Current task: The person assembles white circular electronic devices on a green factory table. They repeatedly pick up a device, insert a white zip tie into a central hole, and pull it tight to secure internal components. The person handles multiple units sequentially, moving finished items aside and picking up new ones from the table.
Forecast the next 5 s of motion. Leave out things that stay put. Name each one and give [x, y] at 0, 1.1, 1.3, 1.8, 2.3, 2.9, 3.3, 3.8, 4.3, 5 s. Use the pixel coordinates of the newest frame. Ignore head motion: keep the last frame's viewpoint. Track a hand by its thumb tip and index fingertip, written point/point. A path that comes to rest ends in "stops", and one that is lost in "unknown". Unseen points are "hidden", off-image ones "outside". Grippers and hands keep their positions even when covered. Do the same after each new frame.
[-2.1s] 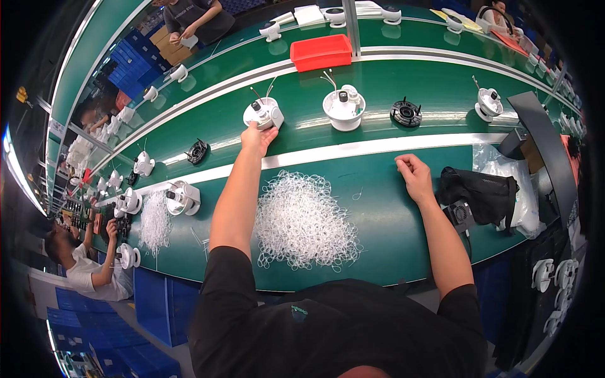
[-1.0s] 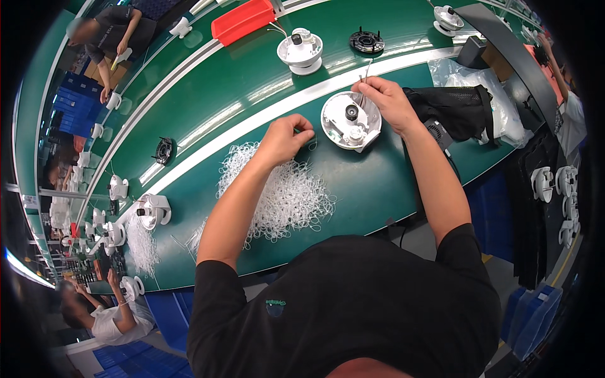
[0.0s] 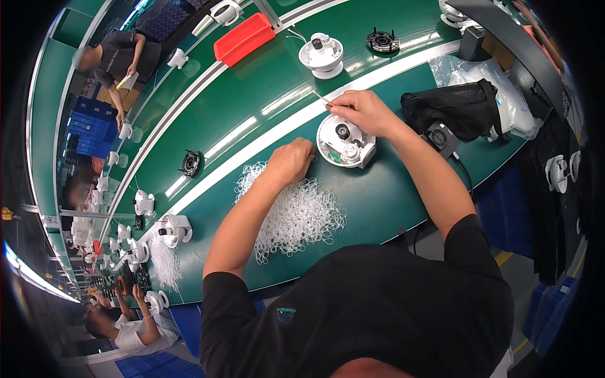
white round camera housing: [345, 142] [342, 136] [342, 138] [337, 136] [345, 132] [355, 133] [347, 134] [312, 77] [299, 68] [299, 68]
thin white tie loop: [313, 157] [301, 109] [314, 115] [319, 117] hidden hidden hidden hidden hidden hidden
left hand: [308, 156]/[307, 153] [298, 111]/[299, 106] [310, 114]/[312, 113] [320, 119]/[320, 121] [326, 128]/[324, 126] [324, 126]/[319, 125] [321, 128]/[314, 128] [299, 91]/[303, 96] [294, 134]/[285, 135] [281, 161]/[278, 159]
right hand: [335, 111]/[331, 107] [324, 117]/[325, 116] [325, 118]/[325, 117] [325, 118]/[324, 117] [337, 97]/[332, 105] [344, 128]/[345, 121] [349, 102]/[347, 99] [359, 99]/[359, 95] [357, 106]/[357, 103] [357, 106]/[356, 105]

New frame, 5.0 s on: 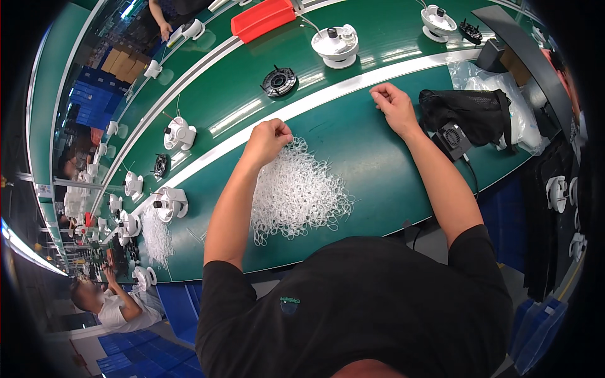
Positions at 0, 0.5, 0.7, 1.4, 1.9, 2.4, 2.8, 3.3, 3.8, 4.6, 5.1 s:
white round camera housing: [180, 135] [180, 135] [180, 135] [196, 107] [350, 124] [363, 121] [365, 112] [370, 109] [369, 106] [370, 107] [378, 111]
thin white tie loop: [290, 141] [270, 140] hidden hidden hidden hidden [311, 102] [329, 93] [336, 94] hidden hidden
left hand: [290, 140]/[287, 137] [264, 130]/[261, 129] [222, 127]/[226, 127] [205, 121]/[209, 118] [308, 129]/[313, 127] [320, 137]/[324, 139] [306, 97]/[306, 95] [325, 91]/[321, 86] [333, 99]/[332, 97] [330, 113]/[335, 107] [327, 107]/[328, 104]
right hand: [374, 94]/[373, 93] [377, 93]/[376, 94] [379, 95]/[376, 95] [357, 97]/[355, 89] [342, 92]/[343, 96] [354, 79]/[344, 86] [345, 90]/[341, 92] [344, 96]/[344, 100] [344, 97]/[336, 86] [361, 89]/[355, 94] [352, 113]/[356, 107]

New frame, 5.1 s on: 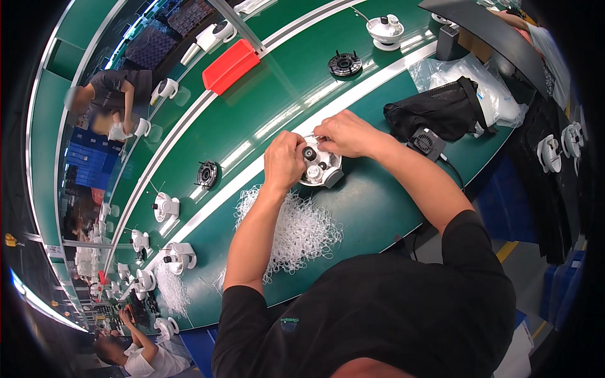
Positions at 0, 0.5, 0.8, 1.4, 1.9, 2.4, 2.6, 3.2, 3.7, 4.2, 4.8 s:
white round camera housing: [317, 162] [309, 165] [307, 163] [308, 157] [270, 93] stops
white round camera housing: [165, 207] [165, 207] [165, 207] [165, 207] [165, 207] [165, 207] [165, 207] [165, 207] [165, 207] [165, 207] [238, 157]
thin white tie loop: hidden hidden hidden hidden hidden hidden [285, 184] [279, 184] [263, 182] hidden hidden
left hand: [300, 146]/[300, 143] [298, 143]/[295, 143] [298, 143]/[294, 143] [292, 144]/[285, 146] [259, 105]/[266, 108] [282, 171]/[274, 172] [281, 183]/[276, 179] [278, 177]/[275, 176] [263, 172]/[263, 173] [192, 178]/[198, 181] [241, 159]/[248, 157]
right hand: [324, 146]/[327, 139] [324, 144]/[322, 141] [322, 141]/[321, 139] [326, 116]/[323, 106] [332, 124]/[333, 121] [333, 123]/[334, 123] [334, 123]/[334, 122] [334, 122]/[334, 122] [335, 121]/[336, 121] [336, 122]/[337, 122] [291, 128]/[292, 128]

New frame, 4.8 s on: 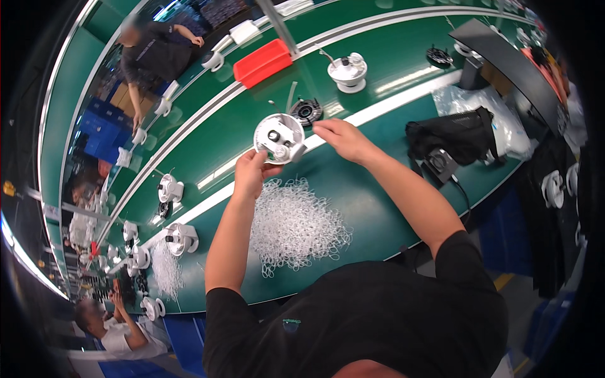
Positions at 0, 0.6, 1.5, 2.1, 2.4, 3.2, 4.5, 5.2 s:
white round camera housing: [279, 139] [350, 158] [346, 150] [345, 152] [344, 153] [349, 154] [305, 98] [305, 98]
left hand: [264, 151]/[271, 150] [314, 155]/[316, 160] [322, 138]/[320, 132] [326, 139]/[324, 134] [330, 144]/[329, 143] [328, 150]/[329, 147] [288, 124]/[288, 127] [290, 184]/[283, 184]
right hand: [318, 129]/[318, 130] [337, 130]/[333, 128] [331, 137]/[330, 137] [332, 135]/[330, 136] [334, 133]/[331, 133] [344, 150]/[344, 143] [360, 132]/[359, 132] [359, 131]/[359, 131]

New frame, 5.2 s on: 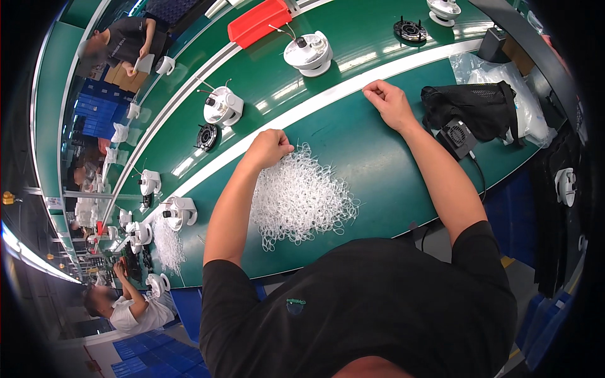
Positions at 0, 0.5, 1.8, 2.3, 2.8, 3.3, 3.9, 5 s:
white round camera housing: [222, 107] [222, 107] [319, 112] [337, 118] [344, 120] [341, 114] [343, 114] [354, 118]
thin white tie loop: [294, 148] [258, 137] hidden hidden hidden [308, 88] [322, 98] hidden
left hand: [290, 149]/[282, 149] [254, 120]/[254, 124] [304, 121]/[308, 119] [313, 129]/[318, 130] [309, 128]/[311, 130] [303, 88]/[300, 82] [324, 100]/[321, 99] [323, 104]/[320, 103]
right hand: [367, 92]/[366, 92] [366, 93]/[366, 92] [331, 84]/[334, 80] [343, 87]/[339, 80] [334, 83]/[329, 85] [326, 92]/[324, 89] [326, 91]/[322, 86] [346, 110]/[350, 105]

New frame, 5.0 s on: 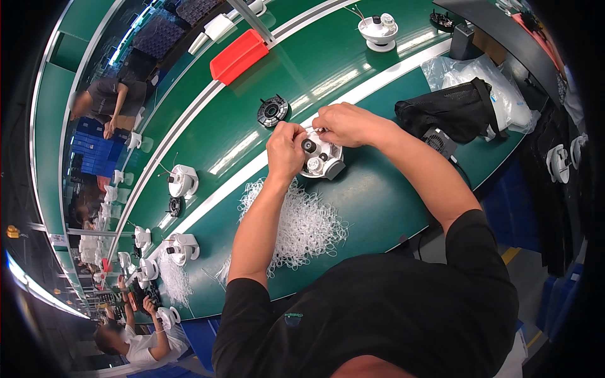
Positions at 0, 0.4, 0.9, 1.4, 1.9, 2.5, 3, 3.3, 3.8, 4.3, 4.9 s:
white round camera housing: [319, 154] [315, 153] [238, 123] [255, 105] stops
white round camera housing: [182, 180] [182, 180] [182, 180] [182, 180] [182, 180] [182, 180] [207, 150] [212, 143] [311, 166] [327, 168] [318, 164]
thin white tie loop: hidden hidden hidden hidden [284, 176] [263, 184] hidden hidden hidden hidden [297, 135]
left hand: [304, 135]/[301, 134] [299, 144]/[297, 146] [234, 131]/[241, 132] [284, 175]/[283, 168] [280, 177]/[278, 173] [261, 176]/[258, 178] [206, 157]/[215, 159] [219, 151]/[223, 149] [302, 159]/[304, 152] [310, 159]/[312, 157] [288, 137]/[288, 132]
right hand: [326, 138]/[329, 132] [329, 105]/[326, 103] [335, 117]/[336, 117] [336, 116]/[336, 116] [336, 115]/[336, 115] [336, 116]/[336, 116] [336, 116]/[335, 117] [325, 117]/[325, 116] [313, 115]/[312, 113] [320, 124]/[318, 124] [318, 126]/[315, 124]

